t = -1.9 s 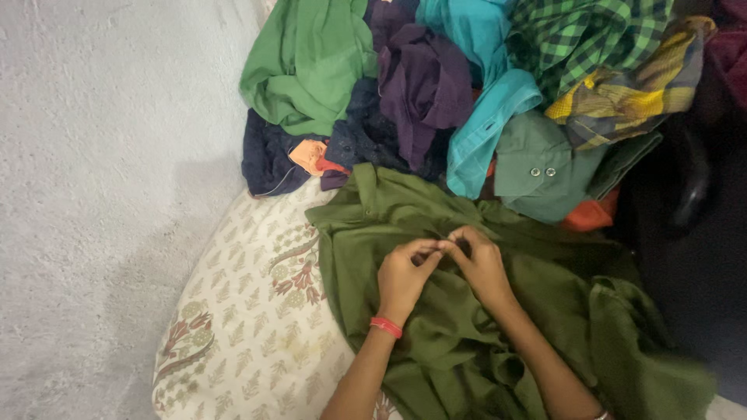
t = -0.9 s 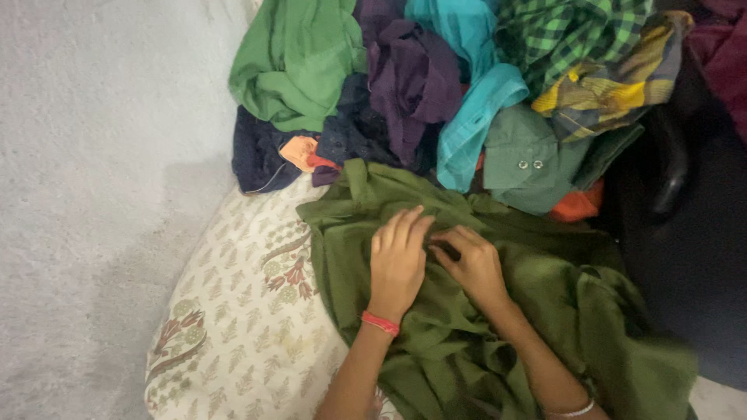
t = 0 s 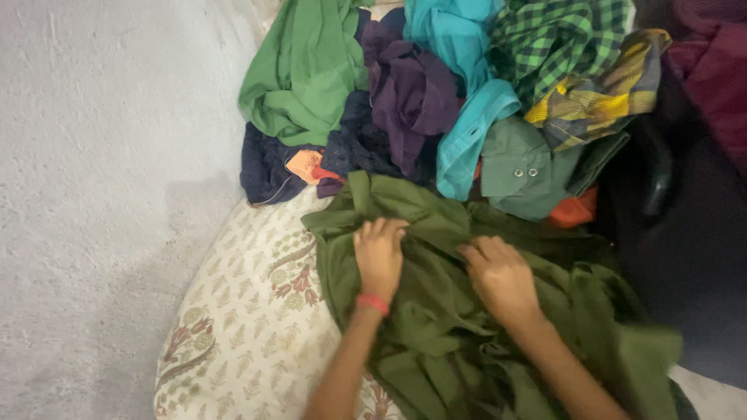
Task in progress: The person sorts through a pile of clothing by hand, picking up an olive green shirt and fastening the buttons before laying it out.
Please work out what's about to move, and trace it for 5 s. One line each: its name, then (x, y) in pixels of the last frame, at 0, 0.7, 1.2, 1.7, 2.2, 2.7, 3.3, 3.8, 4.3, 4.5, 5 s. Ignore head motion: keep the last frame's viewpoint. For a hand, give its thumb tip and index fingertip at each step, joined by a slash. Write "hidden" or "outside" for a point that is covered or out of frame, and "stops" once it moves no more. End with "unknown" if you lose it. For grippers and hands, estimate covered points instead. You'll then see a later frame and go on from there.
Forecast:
olive green shirt: (465, 303) (473, 295) (466, 304) (451, 295) (458, 294) (452, 293) (449, 294) (447, 295) stops
left hand: (398, 230)/(403, 223) (371, 202)/(373, 194) (370, 208)/(368, 196) (378, 236)/(378, 226) (423, 234)/(416, 231) (416, 231)/(414, 220) (417, 233)/(415, 224) (416, 232)/(407, 219) (410, 231)/(402, 204) (411, 232)/(419, 207) (415, 232)/(417, 217)
right hand: (471, 262)/(461, 248) (471, 285)/(467, 255) (497, 325)/(510, 321) (412, 226)/(419, 210) (430, 231)/(429, 218) (430, 224)/(434, 218) (430, 231)/(434, 224) stops

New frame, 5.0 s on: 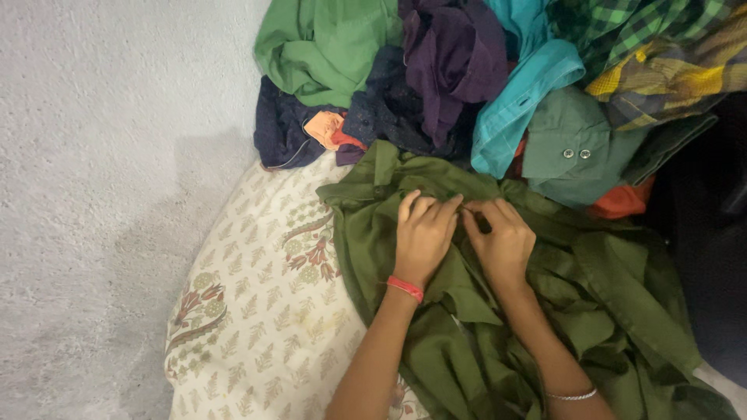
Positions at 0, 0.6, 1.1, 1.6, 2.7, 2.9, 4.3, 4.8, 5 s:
olive green shirt: (479, 289) (506, 295) (517, 286) (511, 289) (498, 290) stops
left hand: (453, 213)/(457, 197) (444, 187)/(450, 180) (456, 190)/(459, 166) (490, 225)/(482, 219) (492, 227)/(489, 220) (489, 225)/(479, 202) (495, 227)/(511, 199) (494, 227)/(499, 210) (484, 223)/(492, 212)
right hand: (466, 212)/(472, 207) (527, 219)/(527, 210) (513, 224)/(521, 214) (514, 223)/(519, 213) (505, 229)/(507, 218) stops

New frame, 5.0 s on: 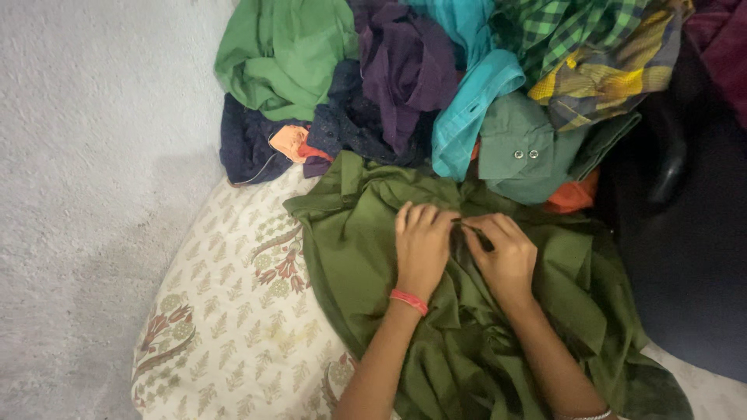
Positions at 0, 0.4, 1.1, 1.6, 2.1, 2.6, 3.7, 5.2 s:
olive green shirt: (463, 289) (461, 283) (476, 280) (458, 287) stops
left hand: (445, 224)/(452, 213) (381, 183)/(390, 174) (453, 201)/(453, 197) (417, 226)/(412, 217) (414, 223)/(410, 212) (428, 221)/(418, 222) (427, 220)/(414, 211) (412, 215)/(412, 205)
right hand: (469, 230)/(470, 220) (512, 245)/(498, 221) (493, 240)/(486, 217) (483, 247)/(479, 215) (430, 216)/(433, 203) (435, 219)/(442, 210) (435, 228)/(440, 214) (472, 227)/(467, 224)

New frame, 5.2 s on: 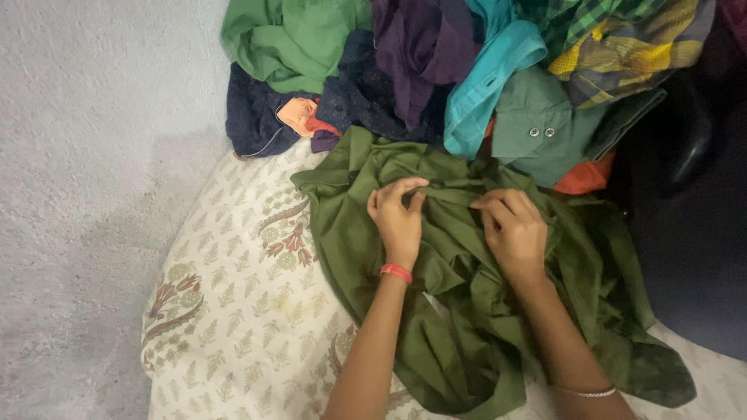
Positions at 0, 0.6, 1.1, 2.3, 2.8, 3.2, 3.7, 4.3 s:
left hand: (423, 194)/(423, 184) (423, 193)/(422, 183) (447, 204)/(448, 197) (463, 220)/(454, 221) (466, 228)/(458, 190) (458, 216)/(459, 195) (460, 222)/(457, 186) (482, 215)/(478, 198)
right hand: (485, 208)/(480, 204) (483, 220)/(481, 199) (456, 219)/(462, 193) (502, 222)/(492, 208) (508, 211)/(504, 196) (485, 215)/(484, 196) (482, 214)/(484, 204) (501, 212)/(509, 205)

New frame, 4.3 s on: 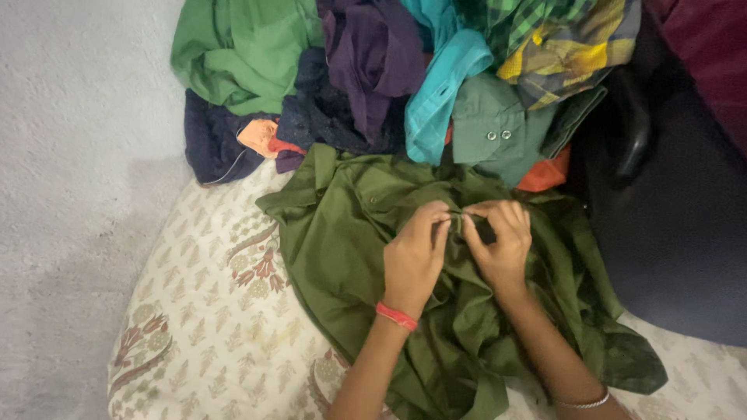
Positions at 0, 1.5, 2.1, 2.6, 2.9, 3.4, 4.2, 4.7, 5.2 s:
olive green shirt: (447, 278) (446, 282) (447, 282) (445, 281) (446, 282) (444, 281) (451, 295) (445, 292) (370, 115)
left hand: (446, 224)/(440, 207) (438, 224)/(416, 220) (437, 227)/(434, 223) (437, 227)/(439, 214) (430, 224)/(433, 216) (373, 201)/(372, 177) (370, 264)/(356, 229) (425, 242)/(418, 196) (294, 44)/outside
right hand: (465, 218)/(472, 211) (447, 232)/(452, 221) (451, 227)/(455, 221) (452, 227)/(458, 222) (449, 229)/(450, 224) (475, 236)/(504, 200) (492, 280)/(504, 236) (482, 257)/(505, 230) (487, 84)/(490, 0)

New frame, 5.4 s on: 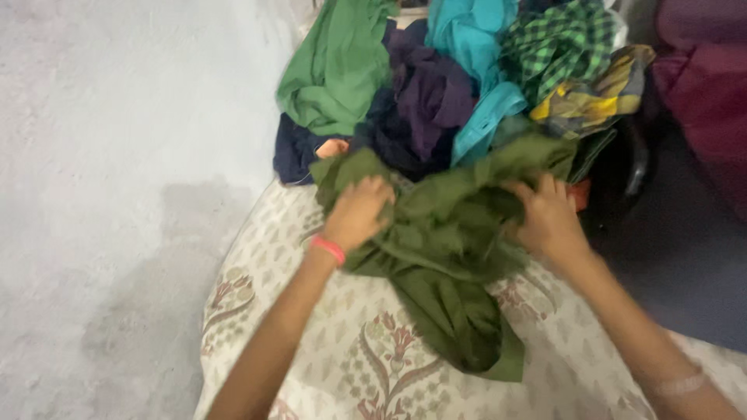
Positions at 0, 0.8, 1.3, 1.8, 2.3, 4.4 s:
olive green shirt: (444, 233) (413, 236) (418, 245) (374, 235) (370, 225) (393, 304)
left hand: (387, 220)/(390, 201) (344, 289)/(336, 263) (370, 312)/(371, 241) (249, 252)/(245, 218) (299, 273)/(327, 246) (330, 246)/(310, 234)
right hand: (506, 236)/(504, 185) (449, 311)/(457, 275) (544, 295)/(535, 245) (428, 235)/(429, 201) (518, 254)/(507, 235) (368, 135)/(378, 113)

